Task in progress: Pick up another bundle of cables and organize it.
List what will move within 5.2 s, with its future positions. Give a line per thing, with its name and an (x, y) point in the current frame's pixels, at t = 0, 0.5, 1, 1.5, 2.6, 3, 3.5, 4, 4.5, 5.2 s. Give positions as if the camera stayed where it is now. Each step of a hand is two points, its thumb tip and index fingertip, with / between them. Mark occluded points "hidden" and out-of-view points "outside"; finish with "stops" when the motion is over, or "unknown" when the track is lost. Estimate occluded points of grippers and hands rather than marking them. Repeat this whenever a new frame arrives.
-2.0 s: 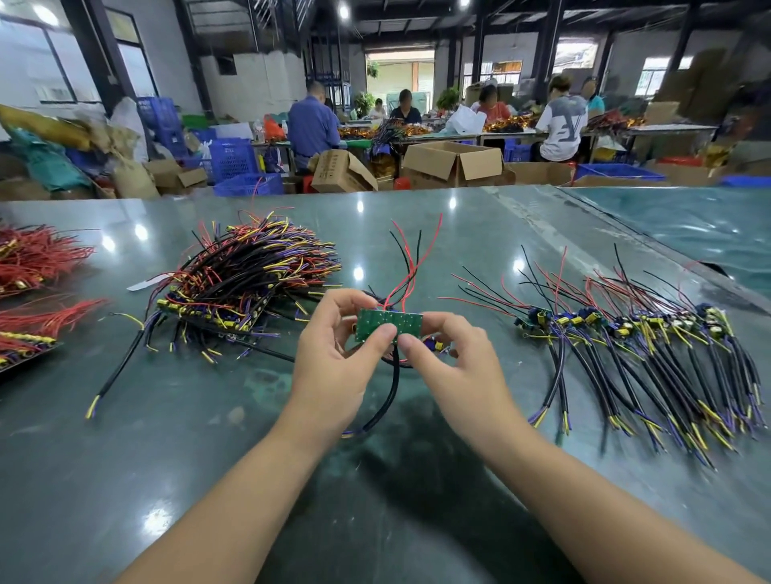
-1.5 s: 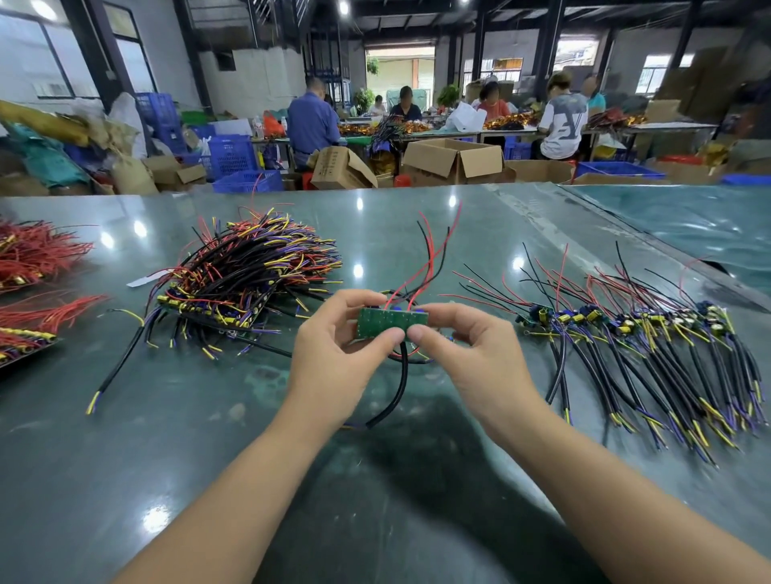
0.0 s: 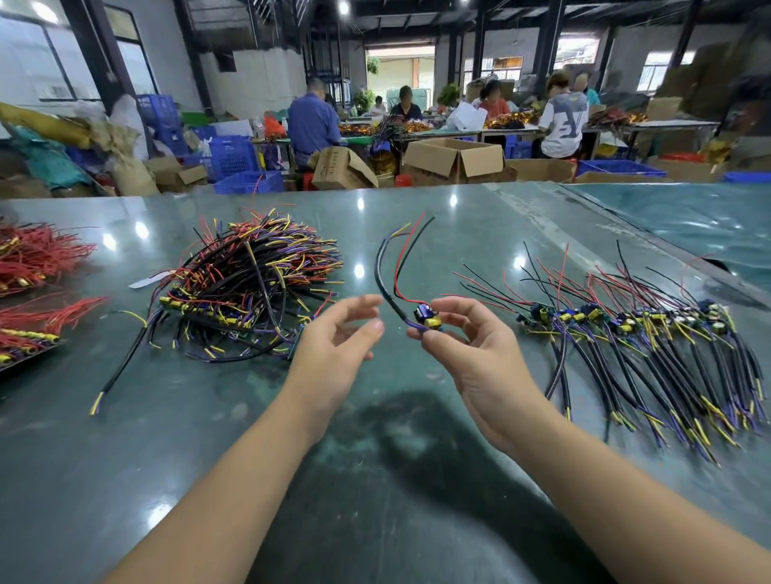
small circuit board with black cable and red/black wires: (426, 317) (418, 329) (422, 337) (421, 350) (420, 331) (420, 331) (419, 335) (426, 326) (433, 319) (420, 322)
left hand: (377, 320)/(383, 299) (395, 331)/(395, 331) (411, 346)/(400, 351) (412, 344)/(416, 336) (388, 323)/(396, 324) (388, 325)/(390, 338) (386, 324)/(390, 332) (389, 312)/(394, 332) (390, 324)/(397, 318) (397, 322)/(408, 324)
right hand: (421, 337)/(428, 308) (406, 343)/(417, 323) (413, 339)/(417, 324) (417, 329)/(424, 320) (411, 332)/(413, 321) (412, 332)/(414, 322) (409, 330)/(412, 322) (427, 321)/(424, 312) (419, 324)/(426, 313) (413, 330)/(415, 305)

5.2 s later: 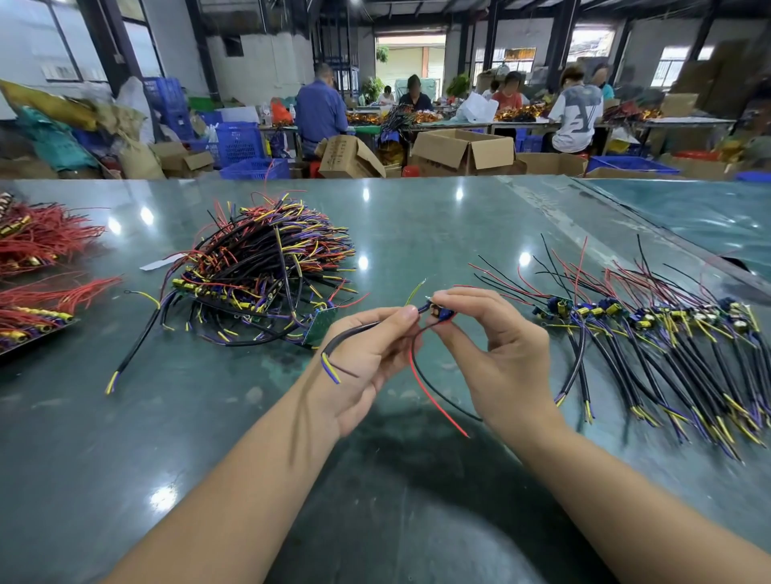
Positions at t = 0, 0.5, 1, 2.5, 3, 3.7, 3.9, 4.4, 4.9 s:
small circuit board with black cable and red/black wires: (441, 311) (445, 314) (443, 322) (450, 329) (450, 348) (495, 312) (501, 312) stops
left hand: (416, 311)/(428, 313) (415, 313)/(432, 316) (413, 317)/(422, 321) (416, 341)/(427, 327) (423, 344)/(430, 338) (356, 281)/(406, 295) (346, 268)/(420, 290) (350, 267)/(422, 300) (351, 266)/(421, 293)
right hand: (434, 319)/(438, 293) (454, 306)/(448, 297) (452, 314)/(444, 305) (456, 318)/(452, 309) (437, 323)/(439, 323) (493, 295)/(486, 292) (499, 292)/(497, 290) (502, 293)/(499, 291) (495, 295)/(493, 289)

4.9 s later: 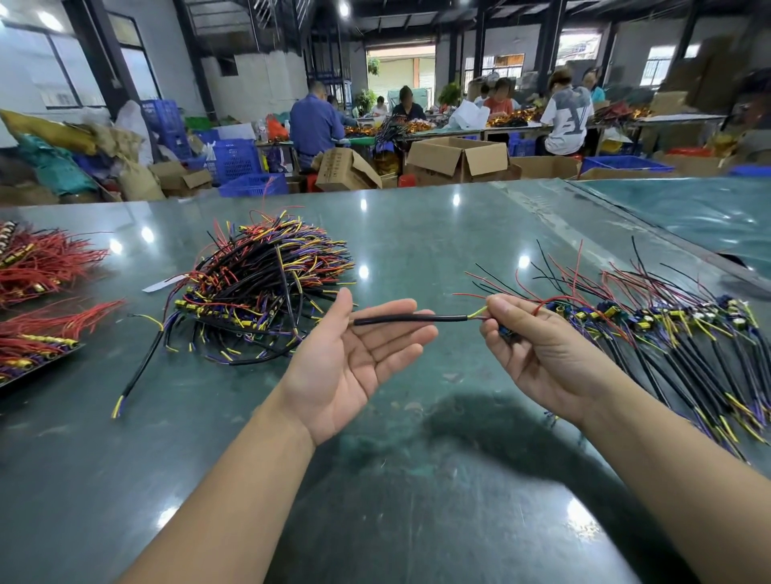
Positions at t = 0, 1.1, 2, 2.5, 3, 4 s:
small circuit board with black cable and red/black wires: (501, 325) (497, 323) (470, 335) (424, 332) (403, 314) (413, 318)
left hand: (350, 282)/(419, 306) (385, 313)/(410, 308) (440, 346)/(450, 333) (408, 324)/(418, 324) (390, 314)/(398, 317) (398, 316)/(407, 317)
right hand: (493, 305)/(491, 299) (494, 309)/(487, 304) (468, 309)/(453, 307) (450, 318)/(445, 309) (454, 325)/(452, 323) (547, 267)/(491, 304)

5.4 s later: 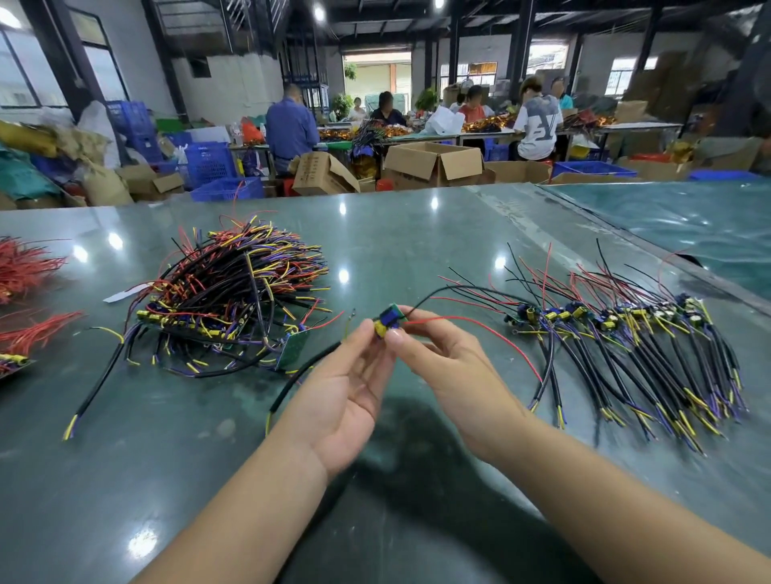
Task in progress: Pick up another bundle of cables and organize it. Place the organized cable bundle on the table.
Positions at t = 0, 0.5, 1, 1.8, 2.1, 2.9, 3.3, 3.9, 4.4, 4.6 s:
small circuit board with black cable and red/black wires: (388, 319) (578, 209) (550, 293) stops
green circuit board strip with several cables: (290, 350) (290, 350) (290, 350) (363, 327) (417, 336) (399, 332) (391, 343) (380, 347) (376, 351) (374, 352)
left hand: (375, 325)/(389, 323) (470, 430)/(477, 390) (372, 328)/(377, 313) (363, 340)/(376, 320) (422, 384)/(427, 343) (400, 337)/(403, 331) (388, 331)/(400, 342) (386, 331)/(401, 344) (382, 334)/(391, 346) (383, 336)/(390, 343)
right hand: (384, 336)/(383, 317) (582, 192)/(574, 198) (538, 277)/(547, 287) (404, 345)/(389, 353) (419, 341)/(414, 324) (410, 341)/(409, 332) (406, 352)/(407, 346) (412, 351)/(405, 344) (411, 355)/(403, 355) (409, 355)/(400, 361)

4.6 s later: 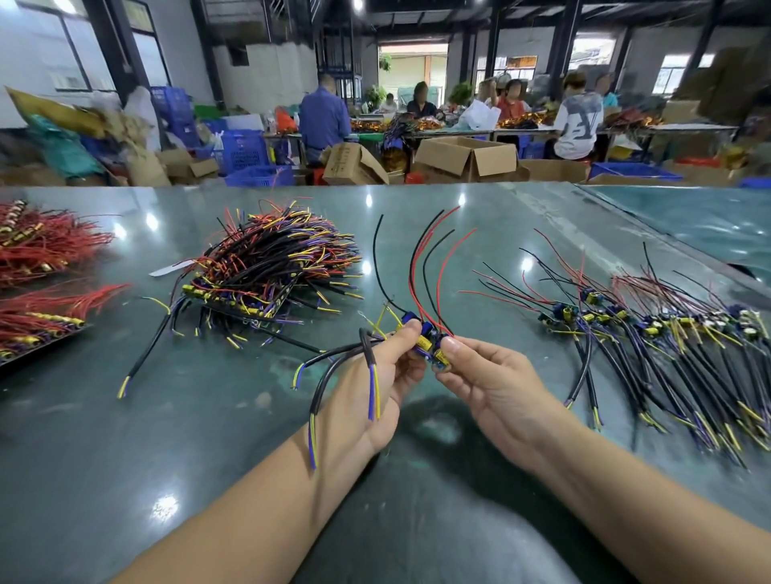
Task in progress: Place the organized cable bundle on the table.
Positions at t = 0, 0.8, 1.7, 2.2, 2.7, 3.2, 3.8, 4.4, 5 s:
green circuit board strip with several cables: (422, 334) (424, 330) (420, 337) (396, 327) (426, 316) (321, 306) (276, 304) (271, 329) (271, 329)
small circuit board with black cable and red/black wires: hidden hidden (439, 357) (422, 365) (490, 335) (553, 304) (525, 316) (472, 336) (473, 319)
left hand: (418, 323)/(426, 330) (426, 320)/(425, 317) (417, 327)/(424, 334) (392, 316)/(399, 323) (393, 279)/(399, 281) (350, 310)/(338, 292) (286, 303)/(299, 259) (455, 356)/(472, 364) (424, 314)/(442, 326)
right hand: (446, 343)/(436, 348) (446, 347)/(440, 344) (446, 351)/(437, 345) (414, 366)/(420, 366) (485, 318)/(493, 326) (552, 284)/(551, 297) (526, 302)/(513, 305) (457, 325)/(455, 333) (471, 322)/(471, 322)

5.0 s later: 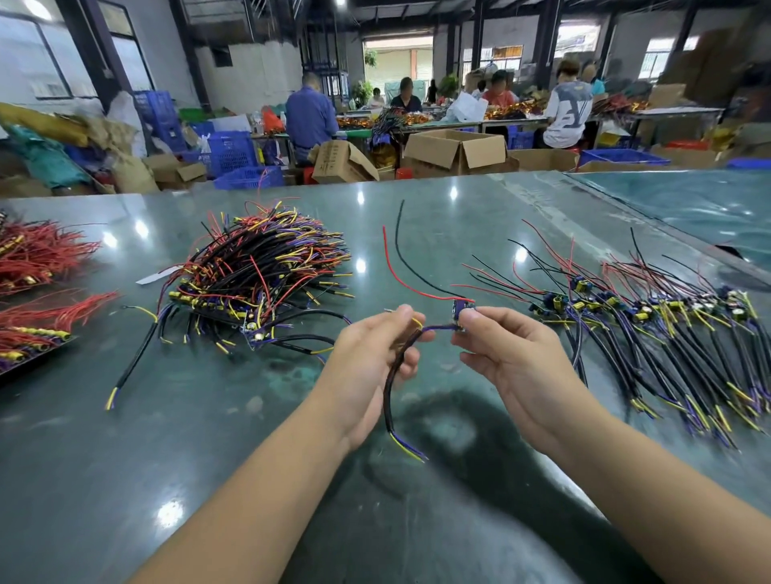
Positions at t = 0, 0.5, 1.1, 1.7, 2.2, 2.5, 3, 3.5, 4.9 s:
small circuit board with black cable and red/black wires: (461, 313) (459, 311) (428, 318) (403, 319) (400, 307) (411, 306) (408, 326) (410, 330) (361, 322)
left hand: (412, 310)/(430, 321) (473, 364)/(468, 361) (429, 325)/(435, 311) (396, 312)/(402, 298) (394, 303)/(403, 287) (404, 302)/(410, 286) (426, 316)/(412, 310) (434, 326)/(437, 325) (385, 310)/(387, 312)
right hand: (459, 316)/(459, 316) (465, 316)/(454, 318) (444, 337)/(442, 302) (426, 355)/(417, 335) (438, 332)/(430, 348) (449, 319)/(450, 349) (443, 329)/(461, 359) (454, 323)/(468, 359) (470, 342)/(482, 358)

